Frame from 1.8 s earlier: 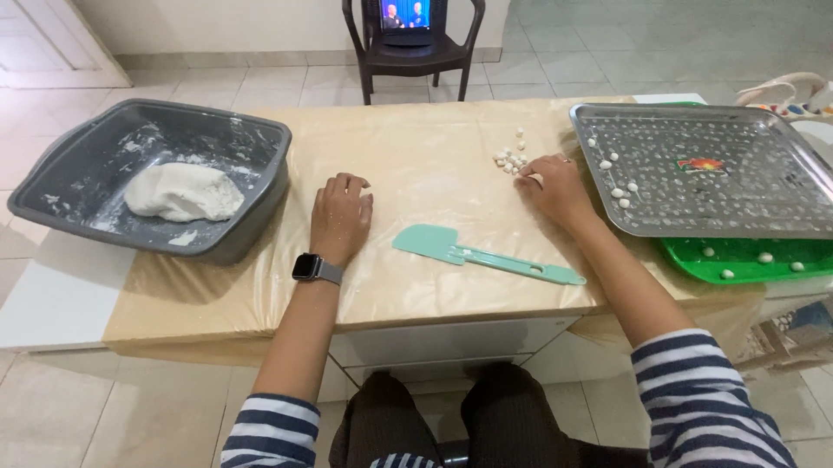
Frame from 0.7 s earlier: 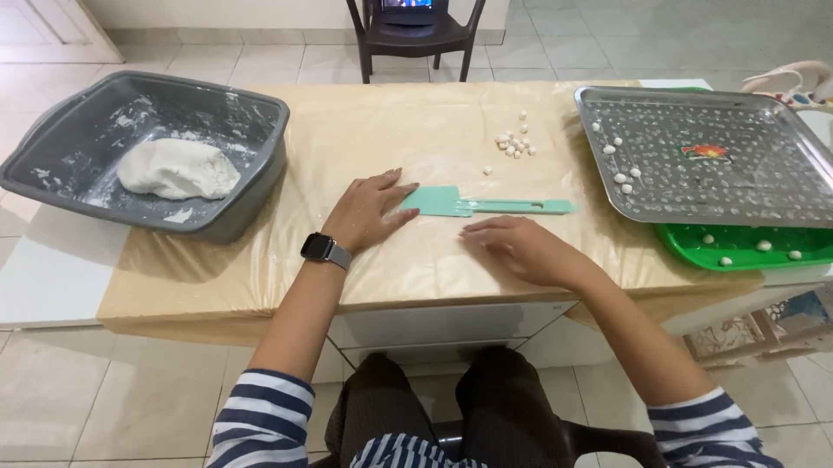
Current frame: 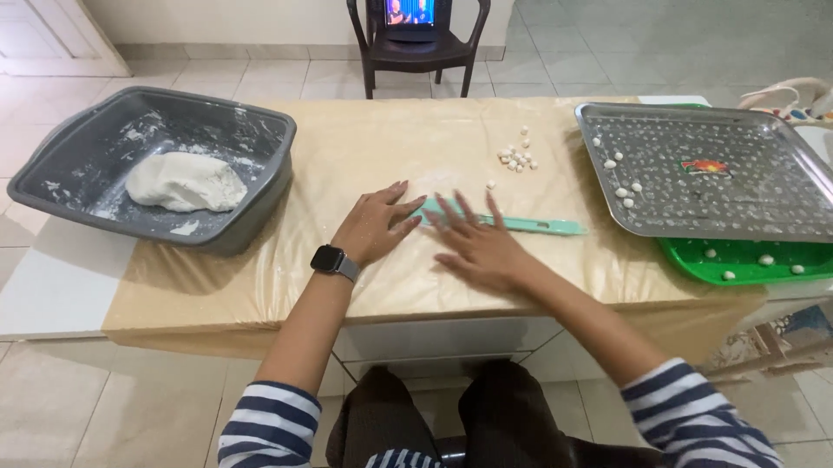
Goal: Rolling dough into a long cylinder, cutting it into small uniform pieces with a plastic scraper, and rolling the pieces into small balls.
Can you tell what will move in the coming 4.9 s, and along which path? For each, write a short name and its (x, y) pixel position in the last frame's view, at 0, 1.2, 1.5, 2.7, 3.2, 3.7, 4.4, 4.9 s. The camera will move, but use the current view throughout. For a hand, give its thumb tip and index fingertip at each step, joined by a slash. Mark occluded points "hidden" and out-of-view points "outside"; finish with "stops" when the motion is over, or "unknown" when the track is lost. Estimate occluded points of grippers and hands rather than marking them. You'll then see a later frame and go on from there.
left hand: (418, 220)/(423, 200) (419, 219)/(424, 200) (420, 218)/(424, 200) (408, 195)/(380, 163) (407, 193)/(379, 168) (404, 195)/(379, 174) stops
right hand: (431, 262)/(422, 216) (445, 296)/(424, 242) (435, 264)/(422, 212) (452, 282)/(437, 228) (532, 217)/(515, 204) (548, 246)/(530, 245) (488, 232)/(478, 229) (463, 219)/(455, 219)

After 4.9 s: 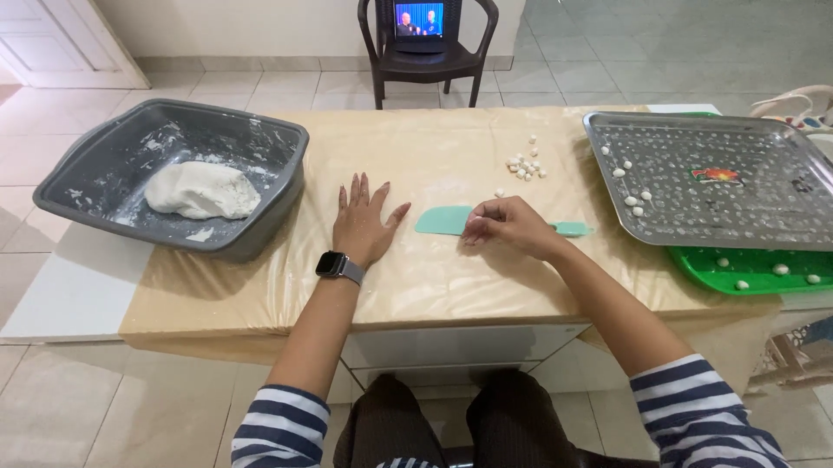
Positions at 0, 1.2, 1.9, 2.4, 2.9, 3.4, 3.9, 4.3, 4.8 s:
right hand: (470, 226)/(463, 227) (487, 232)/(470, 233) (486, 237)/(476, 228) (497, 229)/(488, 223) (531, 225)/(511, 217) (658, 168)/(645, 161) (645, 165)/(651, 168) (605, 163)/(601, 159) (500, 197)/(499, 190)

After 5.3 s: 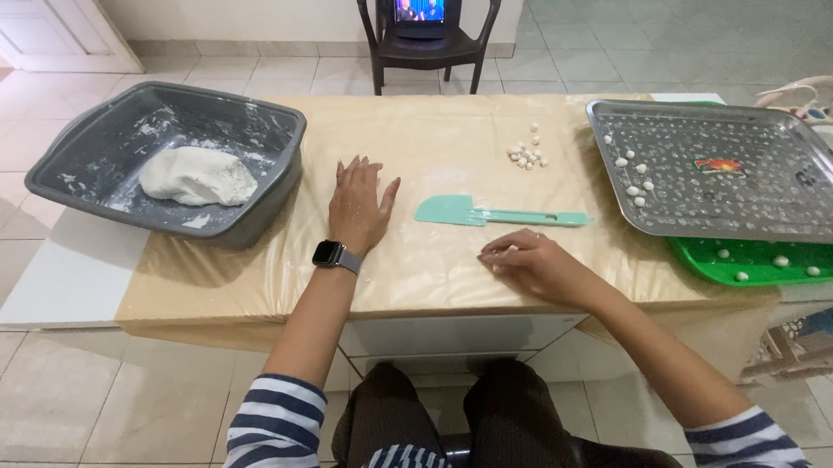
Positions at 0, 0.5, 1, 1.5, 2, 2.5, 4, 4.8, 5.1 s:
right hand: (496, 269)/(483, 262) (425, 277)/(410, 230) (425, 268)/(413, 213) (436, 265)/(426, 209) (459, 267)/(449, 210) (452, 288)/(438, 229) (432, 254)/(425, 204) (527, 254)/(521, 246) (591, 203)/(582, 199)

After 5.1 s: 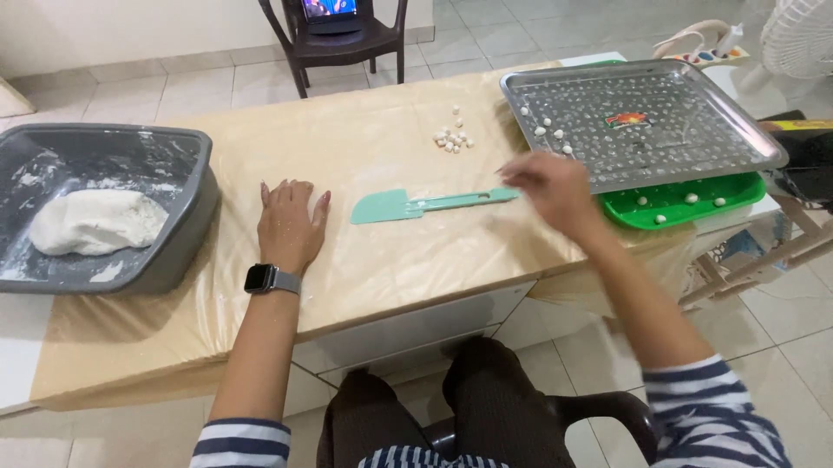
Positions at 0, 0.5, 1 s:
right hand: (514, 177)/(505, 175) (554, 139)/(575, 150) (468, 146)/(472, 146)

